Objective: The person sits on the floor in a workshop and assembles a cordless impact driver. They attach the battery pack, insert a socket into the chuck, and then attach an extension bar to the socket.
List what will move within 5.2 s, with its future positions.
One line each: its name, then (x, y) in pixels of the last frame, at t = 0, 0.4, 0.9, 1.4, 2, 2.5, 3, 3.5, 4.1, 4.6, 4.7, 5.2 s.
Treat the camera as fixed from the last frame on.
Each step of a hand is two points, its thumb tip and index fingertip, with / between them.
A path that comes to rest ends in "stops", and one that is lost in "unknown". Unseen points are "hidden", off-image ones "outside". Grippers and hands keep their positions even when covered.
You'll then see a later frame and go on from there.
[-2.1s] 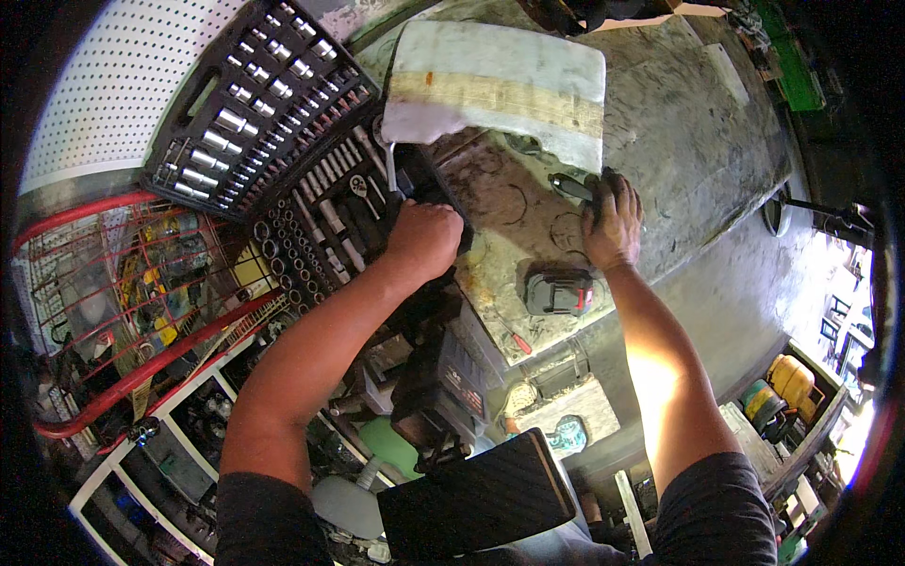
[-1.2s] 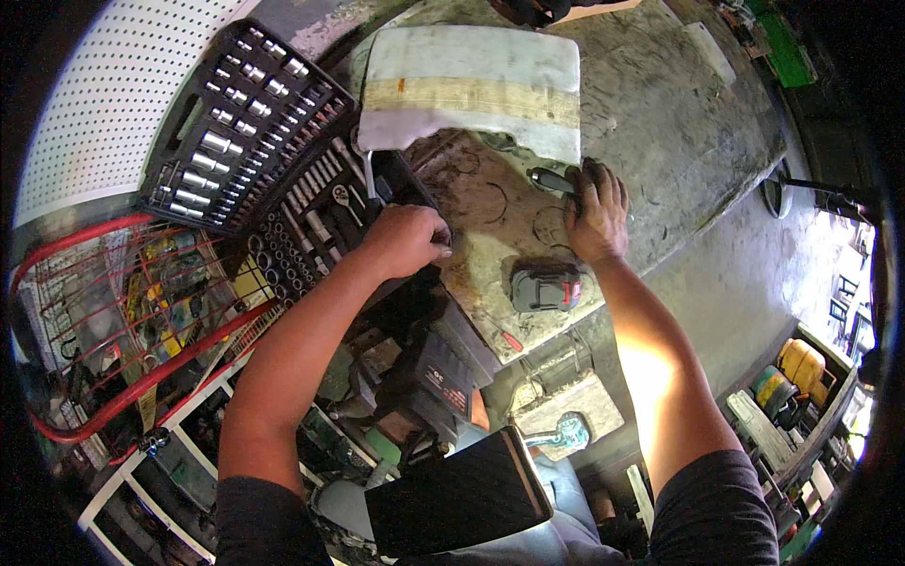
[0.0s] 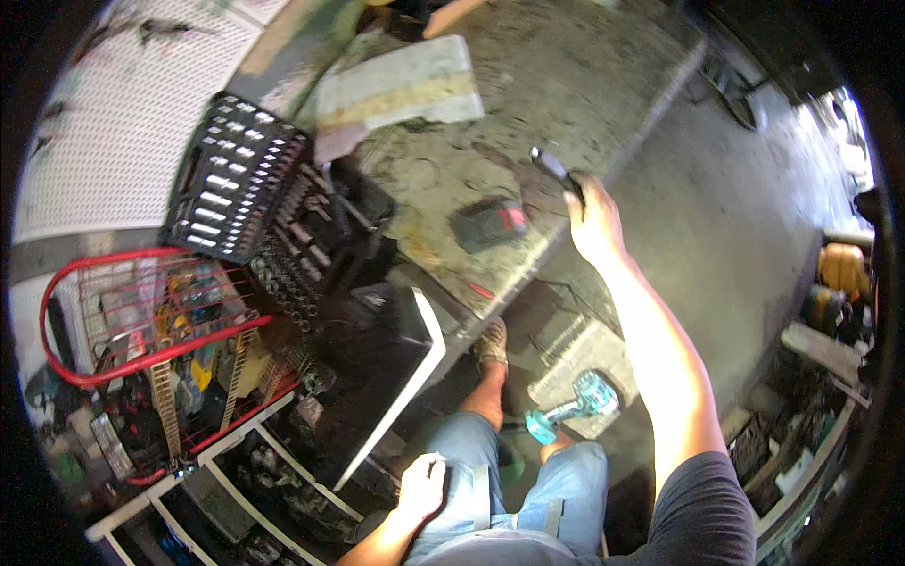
black-handled screwdriver: (557, 171) (683, 382) (633, 398) (634, 368) (619, 357) stops
small metal hex key: hidden hidden hidden hidden hidden (574, 363) (563, 459) (562, 441) (554, 440) (555, 434) hidden hidden
left hand: (434, 463)/(433, 459) (285, 339)/(280, 321) (359, 224)/(368, 207) (357, 216)/(372, 191) (273, 410)/(264, 402) (571, 377)/(573, 370) (559, 454)/(565, 447) (432, 390)/(433, 382) (401, 431)/(401, 425) (491, 414)/(502, 402) (527, 427)/(548, 417) (542, 418)/(561, 414)
right hand: (570, 198)/(573, 181) (678, 392)/(687, 384) (633, 412)/(642, 404) (635, 384)/(645, 374) (616, 359)/(622, 347) (621, 374)/(629, 354) (570, 471)/(574, 468) (567, 444)/(569, 441) (556, 444)/(559, 439) (553, 441)/(556, 435) (555, 441)/(556, 433) (555, 432)/(557, 428)

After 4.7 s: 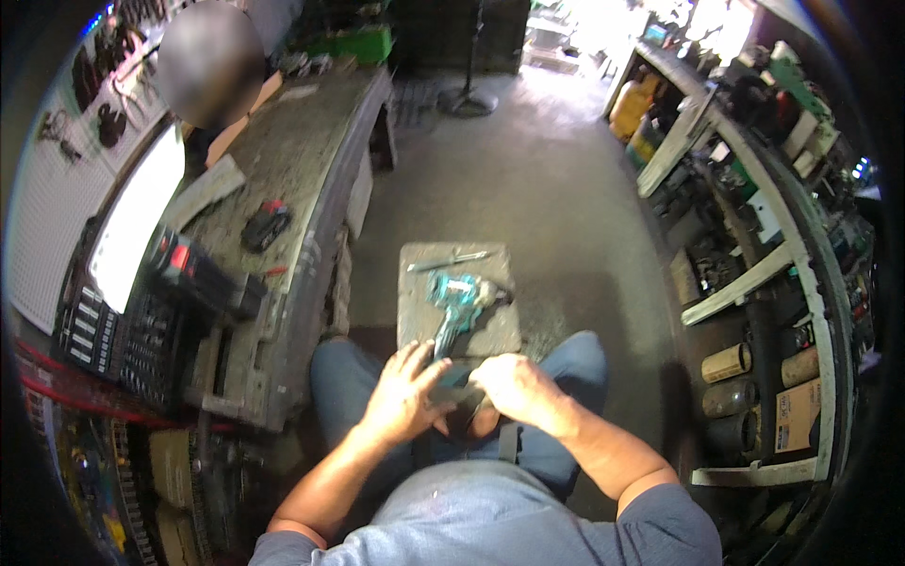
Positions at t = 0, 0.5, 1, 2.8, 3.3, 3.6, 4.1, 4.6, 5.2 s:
small metal hex key: hidden hidden hidden (473, 385) (475, 381) (475, 378) (476, 379) (491, 372) (492, 364)
left hand: (442, 403)/(443, 363) (457, 390)/(464, 362) (459, 390)/(462, 358) (465, 400)/(464, 366) (461, 395)/(463, 361) (462, 395)/(465, 362) (461, 395)/(464, 362) (464, 401)/(461, 366) (467, 402)/(466, 364)
right hand: (481, 385)/(475, 379) (475, 381)/(474, 378) (480, 380)/(478, 376) (478, 381)/(480, 373) (480, 379)/(477, 371) (478, 380)/(478, 371) (479, 381)/(478, 372) (497, 374)/(495, 366) (495, 362)/(490, 359)

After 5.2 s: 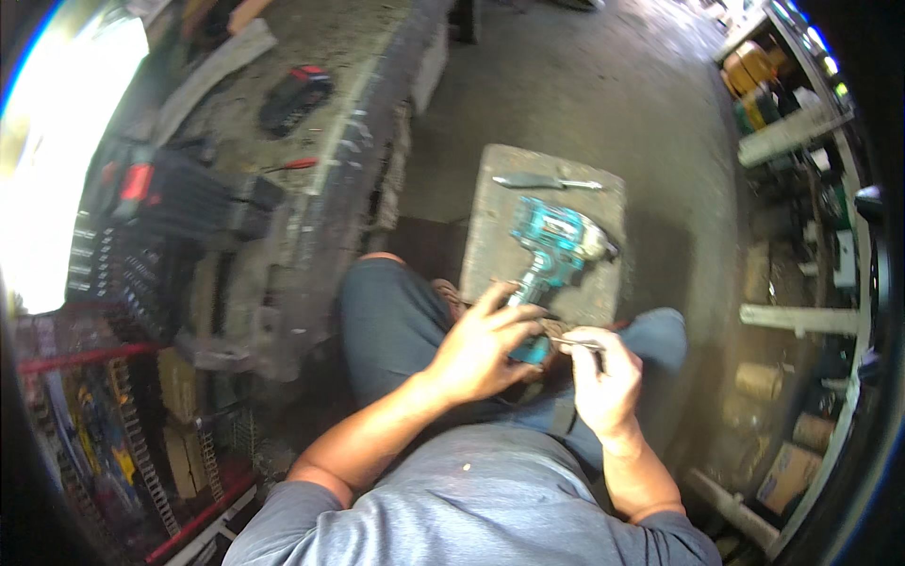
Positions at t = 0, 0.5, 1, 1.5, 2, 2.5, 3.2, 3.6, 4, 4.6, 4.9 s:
small metal hex key: (577, 344) (591, 316) (611, 352) (599, 343) (593, 340) (552, 361) (555, 377) (552, 378) (555, 376) (554, 369) (592, 354)
left hand: (528, 369)/(541, 327) (391, 185)/(380, 165) (305, 119)/(304, 123) (306, 119)/(304, 118) (338, 129)/(335, 141) (516, 366)/(512, 343) (521, 392)/(522, 344) (519, 392)/(521, 356) (521, 387)/(517, 358) (510, 378)/(516, 362) (378, 200)/(375, 184)
right hand: (581, 342)/(576, 336) (593, 318)/(583, 314) (617, 349)/(606, 348) (610, 339)/(599, 337) (601, 336)/(590, 334) (566, 356)/(553, 359) (565, 375)/(558, 370) (562, 375)/(557, 370) (557, 373)/(558, 376) (570, 361)/(563, 364) (607, 348)/(605, 337)

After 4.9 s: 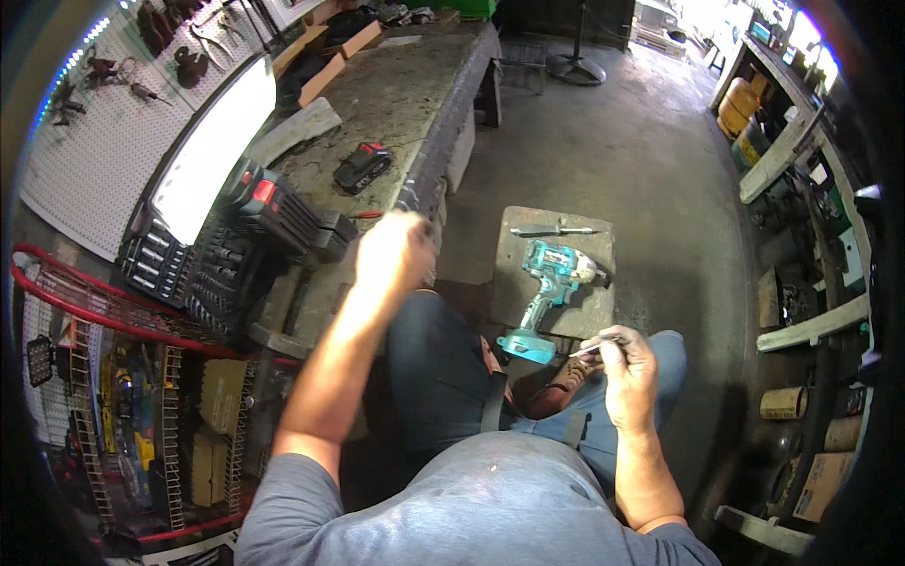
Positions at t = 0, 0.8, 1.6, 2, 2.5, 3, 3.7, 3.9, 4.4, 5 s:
small metal hex key: (588, 350) (559, 354) (553, 364) (555, 363) (560, 364) (553, 358) (553, 357) (553, 357) (554, 357) hidden
left hand: (425, 243)/(423, 231) (467, 276)/(468, 243) (519, 363)/(510, 333) (514, 359)/(507, 333) stops
right hand: (600, 343)/(598, 334) (564, 357)/(561, 346) (563, 361)/(567, 352) (564, 363)/(559, 352) (563, 362)/(561, 352) (553, 361)/(558, 354) (559, 363)/(555, 355) (554, 366)/(551, 355) stops

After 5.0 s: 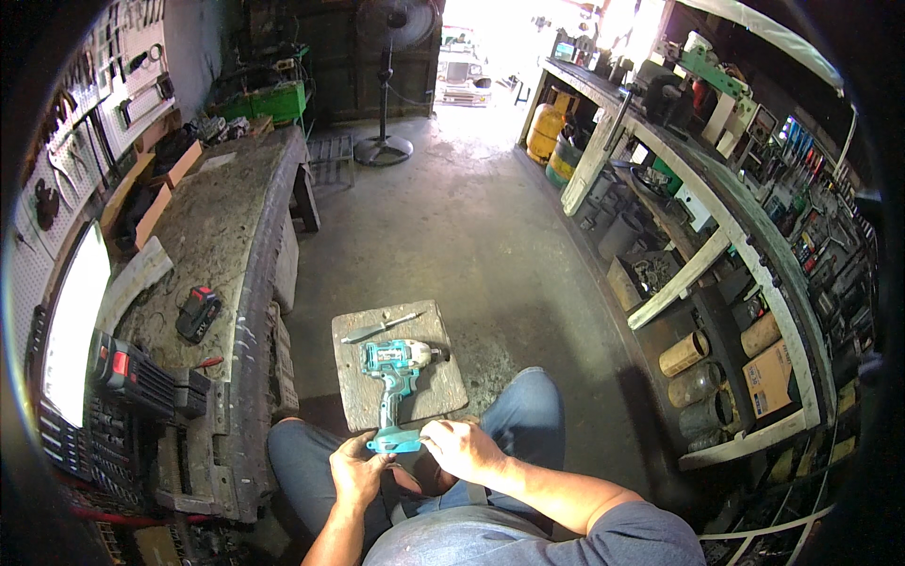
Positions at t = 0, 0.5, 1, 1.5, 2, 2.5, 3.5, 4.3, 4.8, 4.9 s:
left hand: (392, 453)/(377, 434) (393, 458)/(372, 426) (421, 446)/(421, 431) (422, 450)/(419, 438) (418, 450)/(418, 433) (417, 455)/(416, 438) (419, 449)/(418, 430) (427, 440)/(427, 430) stops
right hand: (426, 444)/(426, 437) (434, 444)/(431, 439) (433, 444)/(425, 435) (434, 455)/(427, 448) (431, 450)/(430, 438) (446, 464)/(433, 444) (449, 452)/(443, 438) (438, 449)/(451, 445) (434, 440)/(456, 440) (430, 440)/(452, 441)

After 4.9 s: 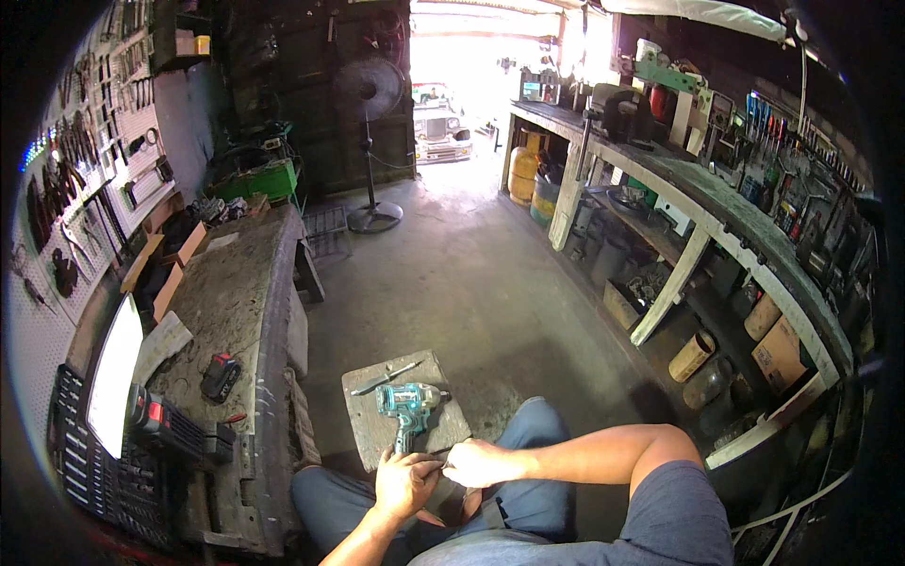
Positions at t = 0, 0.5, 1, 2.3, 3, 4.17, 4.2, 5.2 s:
right hand: (441, 473)/(464, 473) (443, 482)/(454, 468) (447, 476)/(455, 461) (437, 475)/(450, 467) (448, 471)/(458, 466) (443, 472)/(456, 467) (440, 473)/(452, 467) (436, 471)/(448, 463)

